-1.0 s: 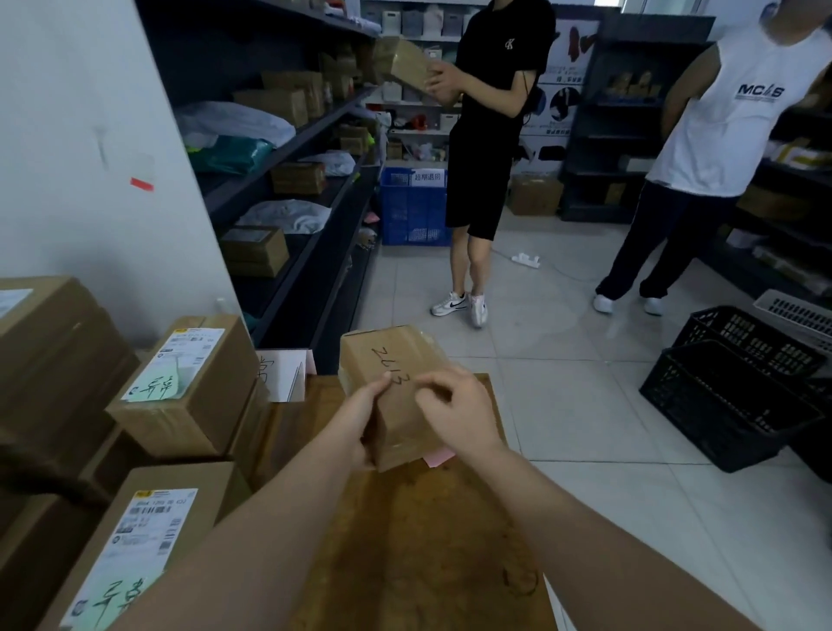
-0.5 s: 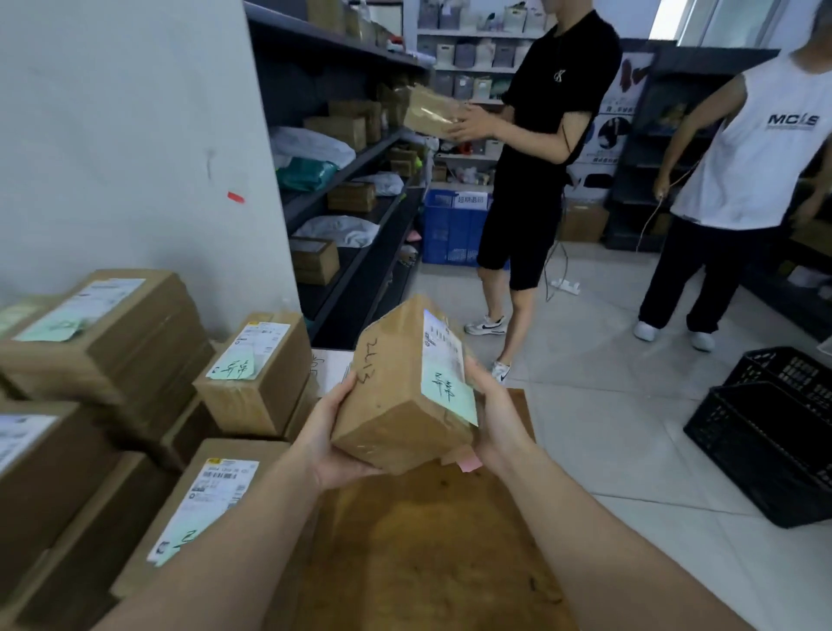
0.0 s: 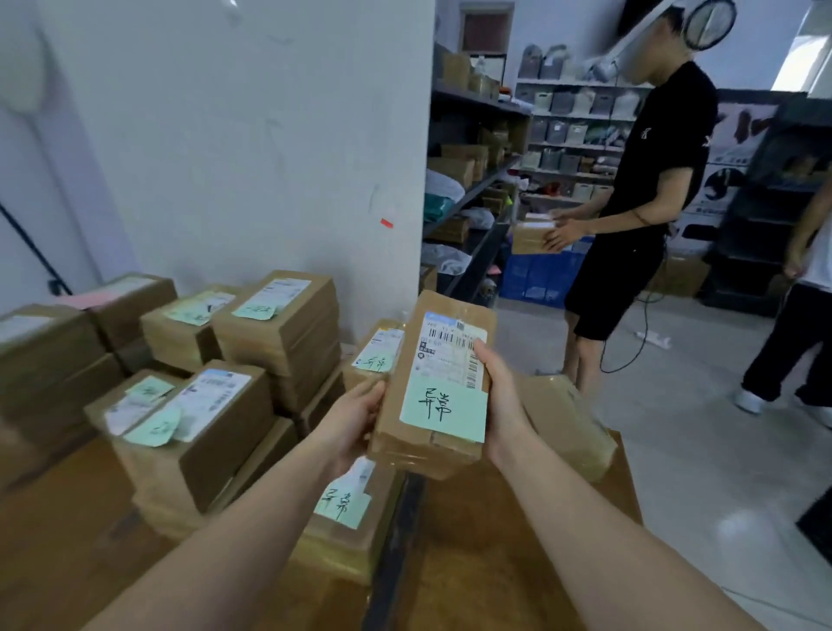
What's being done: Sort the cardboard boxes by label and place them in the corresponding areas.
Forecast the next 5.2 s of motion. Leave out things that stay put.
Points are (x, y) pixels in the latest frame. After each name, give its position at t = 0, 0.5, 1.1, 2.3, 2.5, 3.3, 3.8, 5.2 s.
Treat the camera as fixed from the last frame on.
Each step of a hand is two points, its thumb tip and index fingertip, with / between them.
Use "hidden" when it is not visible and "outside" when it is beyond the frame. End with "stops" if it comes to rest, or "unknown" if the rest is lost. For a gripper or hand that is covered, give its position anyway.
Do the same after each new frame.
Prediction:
cardboard box with green note: (435, 384) (228, 406) (287, 429) (343, 442) stops
cardboard box with pink note: (567, 424) (567, 424) (567, 424) (567, 424) (567, 424) (558, 418) (571, 431) (439, 362)
left hand: (385, 385)/(399, 383) (158, 373)/(208, 389) (238, 392)/(264, 411) (373, 378)/(369, 351) (456, 398)/(446, 365) (543, 462)/(537, 443) (555, 443)/(570, 429) (408, 368)/(382, 336)
right hand: (465, 345)/(449, 350) (223, 342)/(274, 345) (319, 389)/(314, 394) (423, 400)/(449, 393) (496, 410)/(524, 400) (563, 451)/(589, 419) (588, 428)/(588, 462) (503, 365)/(485, 364)

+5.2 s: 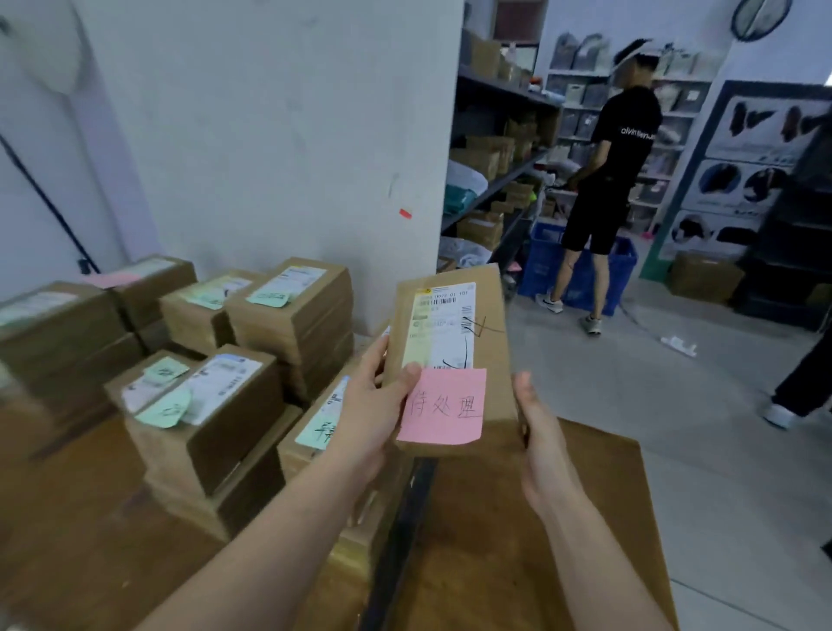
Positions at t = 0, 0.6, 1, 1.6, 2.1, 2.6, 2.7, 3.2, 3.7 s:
cardboard box with pink note: (450, 360) (27, 353) outside outside (36, 233) (82, 228) (89, 233) (99, 243) (81, 234)
left hand: (418, 365)/(392, 329) outside outside outside outside (61, 215)/(69, 208) (68, 220)/(74, 213) (75, 227)/(91, 226) (55, 212)/(69, 199)
right hand: (518, 367)/(499, 364) (49, 366)/(111, 355) outside outside (54, 225)/(59, 239) (108, 227)/(87, 227) (116, 232)/(96, 232) (121, 243)/(105, 246) (82, 230)/(120, 230)

